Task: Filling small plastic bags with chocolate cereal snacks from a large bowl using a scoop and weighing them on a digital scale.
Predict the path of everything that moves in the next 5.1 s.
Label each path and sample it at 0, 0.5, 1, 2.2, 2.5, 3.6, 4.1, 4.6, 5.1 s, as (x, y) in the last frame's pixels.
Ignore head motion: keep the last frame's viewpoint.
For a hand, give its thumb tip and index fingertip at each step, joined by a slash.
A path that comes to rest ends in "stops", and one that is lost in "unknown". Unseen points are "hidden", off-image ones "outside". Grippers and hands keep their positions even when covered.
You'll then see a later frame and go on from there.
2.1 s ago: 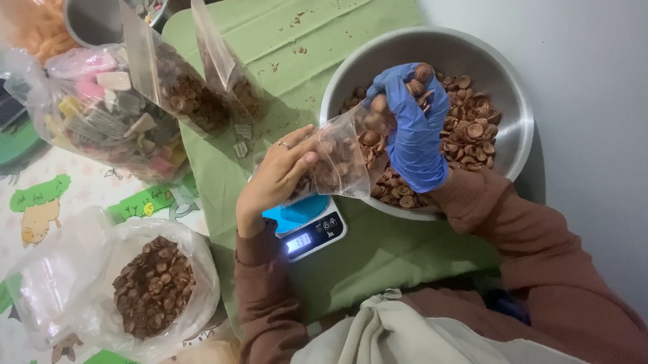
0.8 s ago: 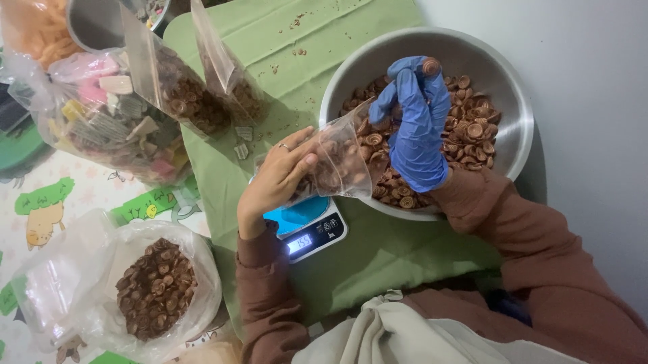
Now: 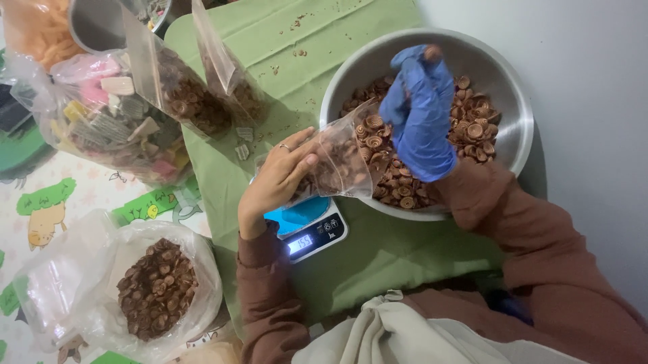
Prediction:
right hand: (412, 61)/(399, 69) (382, 142)/(375, 105) (383, 170)/(389, 122) (384, 154)/(374, 125) (386, 148)/(372, 124) (379, 150)/(364, 127) (361, 143)/(350, 121) stops

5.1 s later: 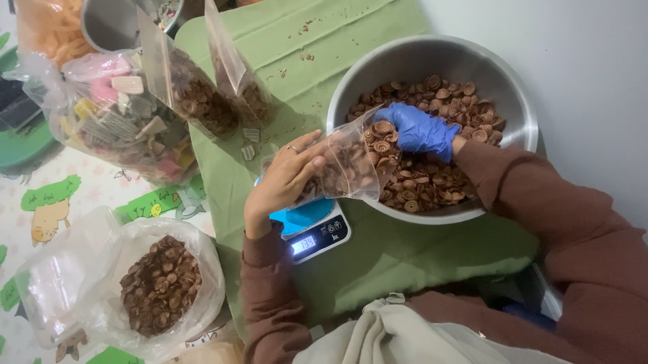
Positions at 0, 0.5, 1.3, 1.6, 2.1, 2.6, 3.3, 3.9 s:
right hand: (366, 148)/(358, 126) (365, 150)/(361, 125) (373, 126)/(370, 111) (386, 103)/(382, 96) (387, 90)/(377, 88) (403, 62)/(378, 86) (424, 69)/(394, 79) (414, 100)/(404, 95)

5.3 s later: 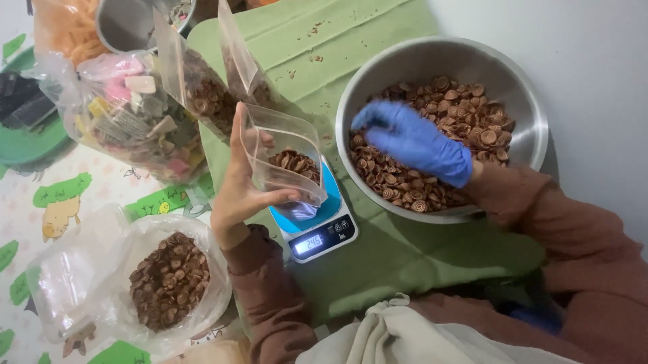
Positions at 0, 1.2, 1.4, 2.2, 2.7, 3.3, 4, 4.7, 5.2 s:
clear zip bag of chocolate snacks: (289, 165) (294, 172) (289, 178) (294, 167) stops
handful of chocolate snacks: hidden hidden hidden hidden hidden hidden hidden (414, 125) (418, 110)
left hand: (301, 195)/(235, 108) (262, 217)/(217, 138) (259, 221)/(209, 145) (262, 212)/(206, 137) (268, 205)/(217, 130) (256, 189)/(259, 169) (250, 179)/(246, 180) (252, 188)/(240, 178) (253, 186)/(241, 177)
right hand: (366, 133)/(353, 128) (332, 167)/(345, 167) (336, 174)/(338, 166) (371, 156)/(369, 142) (384, 183)/(378, 138) (418, 199)/(406, 146) (418, 188)/(399, 147) (398, 136)/(395, 124) (431, 78)/(400, 93)

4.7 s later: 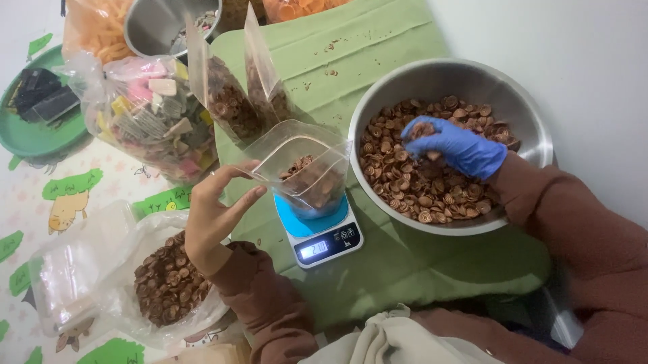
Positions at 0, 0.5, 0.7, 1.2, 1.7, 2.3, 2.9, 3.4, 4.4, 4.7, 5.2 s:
handful of chocolate snacks: (424, 140) (428, 126) (430, 126) (432, 129) (432, 132) (428, 139) (424, 135) (418, 135) (413, 120) (343, 84) (274, 119)
left hand: (267, 188)/(256, 178) (267, 187)/(257, 178) (266, 188)/(256, 179) (267, 187)/(257, 178) (269, 187)/(260, 177) (270, 190)/(265, 178) (269, 189)/(263, 180) (270, 189)/(259, 177) (253, 191)/(247, 172) stops
right hand: (408, 149)/(405, 137) (443, 96)/(412, 108) (440, 97)/(412, 109) (435, 103)/(414, 113) (430, 105)/(418, 111) (420, 115)/(411, 123) (421, 105)/(404, 116) (414, 108)/(396, 116) (411, 86)/(400, 98) (341, 58)/(354, 78) (262, 79)/(253, 97)

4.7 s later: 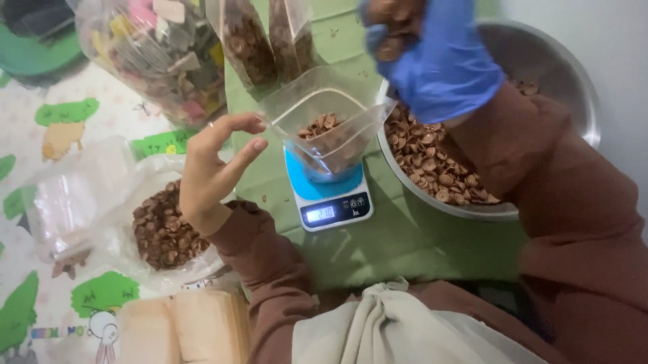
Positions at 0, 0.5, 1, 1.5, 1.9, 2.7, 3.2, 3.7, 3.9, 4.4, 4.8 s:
clear zip bag of chocolate snacks: (326, 125) (326, 125) (322, 134) (323, 131) (323, 128) (324, 128) (342, 116) (358, 107) (353, 115) (374, 122) (379, 121)
handful of chocolate snacks: (395, 22) (307, 54) (322, 50) hidden hidden hidden hidden hidden hidden hidden hidden
left hand: (264, 141)/(260, 123) (263, 141)/(261, 124) (270, 142)/(266, 129) (274, 140)/(273, 124) (273, 142)/(271, 121) (284, 153)/(285, 125) (319, 120)/(301, 45) (376, 158)/(323, 44) (362, 158)/(328, 56) (371, 162)/(341, 59) (373, 163)/(346, 63)
right hand: outside/(411, 15) outside/(284, 22) (291, 44)/(274, 59) (303, 39)/(274, 49) (358, 30)/(324, 40) (384, 144)/(381, 134) (367, 160)/(355, 151) (369, 154)/(353, 129) (374, 164)/(349, 139) (422, 149)/(424, 118) (417, 190)/(404, 122)

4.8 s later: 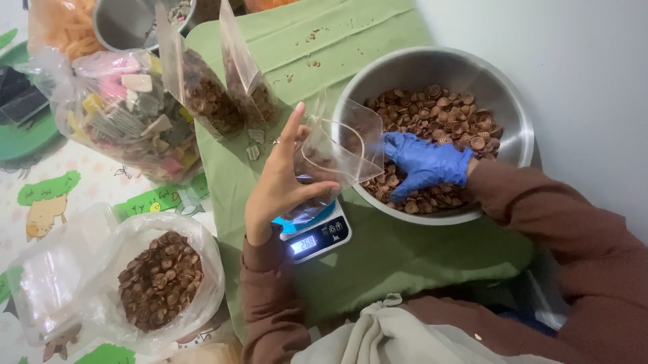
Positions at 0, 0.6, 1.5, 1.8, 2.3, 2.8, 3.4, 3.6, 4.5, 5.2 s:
right hand: (388, 206)/(365, 147) (381, 198)/(368, 142) (388, 201)/(365, 140) (380, 202)/(361, 140) (380, 202)/(359, 141) (380, 202)/(361, 141) (381, 202)/(363, 146) (382, 201)/(366, 145) (380, 192)/(392, 151) (389, 173)/(381, 148)

